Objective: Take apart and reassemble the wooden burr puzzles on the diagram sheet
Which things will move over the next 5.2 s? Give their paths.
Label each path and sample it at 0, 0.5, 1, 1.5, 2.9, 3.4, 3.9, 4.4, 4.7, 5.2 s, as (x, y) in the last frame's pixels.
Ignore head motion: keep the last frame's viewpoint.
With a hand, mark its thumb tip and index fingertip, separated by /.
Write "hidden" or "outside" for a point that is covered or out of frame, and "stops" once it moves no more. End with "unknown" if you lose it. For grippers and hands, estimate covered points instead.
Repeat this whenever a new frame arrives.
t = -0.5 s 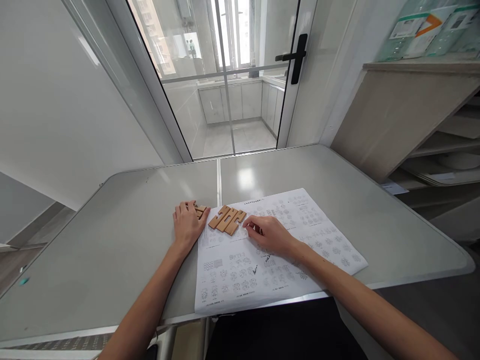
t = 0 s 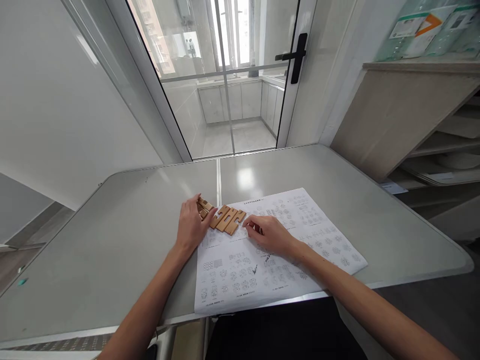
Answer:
light wooden burr puzzle: (203, 207) (234, 231) (241, 239) (240, 236) (238, 224) (242, 228) (243, 232) (240, 223) stops
notched light wooden bar: hidden hidden hidden (254, 216) (259, 226) (263, 218) (263, 207) (252, 208) (245, 209) (236, 220)
left hand: (214, 208)/(202, 193) (246, 242)/(242, 213) (254, 255)/(252, 220) (253, 252)/(249, 218) (235, 220)/(235, 214) (244, 229)/(244, 217) (252, 248)/(248, 223) (250, 236)/(238, 211) stops
right hand: (248, 227)/(245, 231) (241, 231)/(234, 226) (240, 233)/(241, 235) (244, 219)/(252, 225) (251, 208)/(253, 223) (256, 202)/(250, 211) (260, 199)/(253, 204) (256, 207)/(246, 211) (253, 210)/(248, 217) (246, 219)/(244, 216)

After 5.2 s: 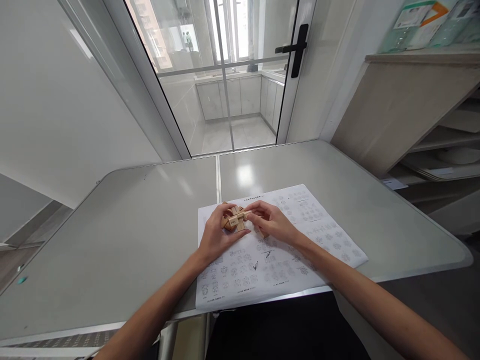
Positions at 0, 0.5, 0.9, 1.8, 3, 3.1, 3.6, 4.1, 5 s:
light wooden burr puzzle: (237, 219) (237, 219) (237, 220) (236, 215) (239, 220) (239, 221) (236, 224) (237, 229) (238, 222)
left hand: (249, 231)/(237, 209) (249, 229)/(237, 208) (246, 228)/(235, 205) (228, 208)/(232, 205) (236, 212)/(241, 210) (237, 213)/(242, 210) (251, 235)/(245, 209) (251, 237)/(253, 216) (251, 236)/(240, 213)
right hand: (246, 216)/(244, 213) (246, 220)/(243, 215) (246, 223)/(243, 220) (252, 213)/(255, 216) (249, 218)/(241, 214) (249, 220)/(239, 215) (249, 222)/(239, 217) (245, 229)/(236, 224) (247, 217)/(246, 222)

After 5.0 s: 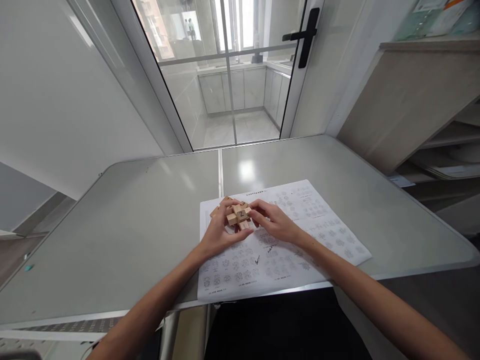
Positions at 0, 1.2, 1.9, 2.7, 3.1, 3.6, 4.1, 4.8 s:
light wooden burr puzzle: (240, 216) (244, 218) (275, 190) (295, 185) (294, 184) (297, 183) stops
flat notched wooden slat: (215, 212) (215, 212) hidden hidden hidden hidden hidden (219, 198)
flat notched wooden slat: (237, 211) (237, 211) (237, 211) (237, 211) (237, 211) (237, 211) (234, 219) (245, 193)
left hand: (253, 230)/(242, 207) (253, 234)/(246, 200) (240, 219)/(234, 201) (240, 219)/(234, 201) (239, 219)/(232, 202) (239, 218)/(232, 202) (227, 210)/(221, 210) (224, 203)/(228, 209)
right hand: (249, 212)/(248, 216) (249, 210)/(249, 217) (278, 181)/(284, 189) (295, 179)/(303, 181) (295, 179)/(301, 181) (272, 189)/(274, 188) (241, 224)/(242, 218) (251, 189)/(245, 202)

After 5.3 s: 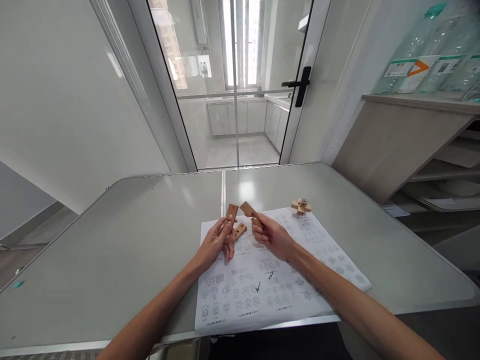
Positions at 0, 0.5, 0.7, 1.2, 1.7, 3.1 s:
flat slotted wooden slat: (239, 232) (239, 232) (239, 232) (239, 232) (240, 231) (232, 215)
flat notched wooden slat: (250, 212) (254, 208) (252, 208) (248, 216) (248, 214) (241, 221)
left hand: (234, 223)/(237, 225) (237, 225)/(238, 229) (231, 219)/(234, 229) (224, 218)/(226, 233) (239, 235)/(236, 233) (233, 227)/(238, 219)
right hand: (257, 214)/(256, 224) (259, 213)/(255, 216) (256, 215)/(253, 221) (252, 218)/(252, 226) (253, 216)/(252, 224) (248, 222)/(247, 231)

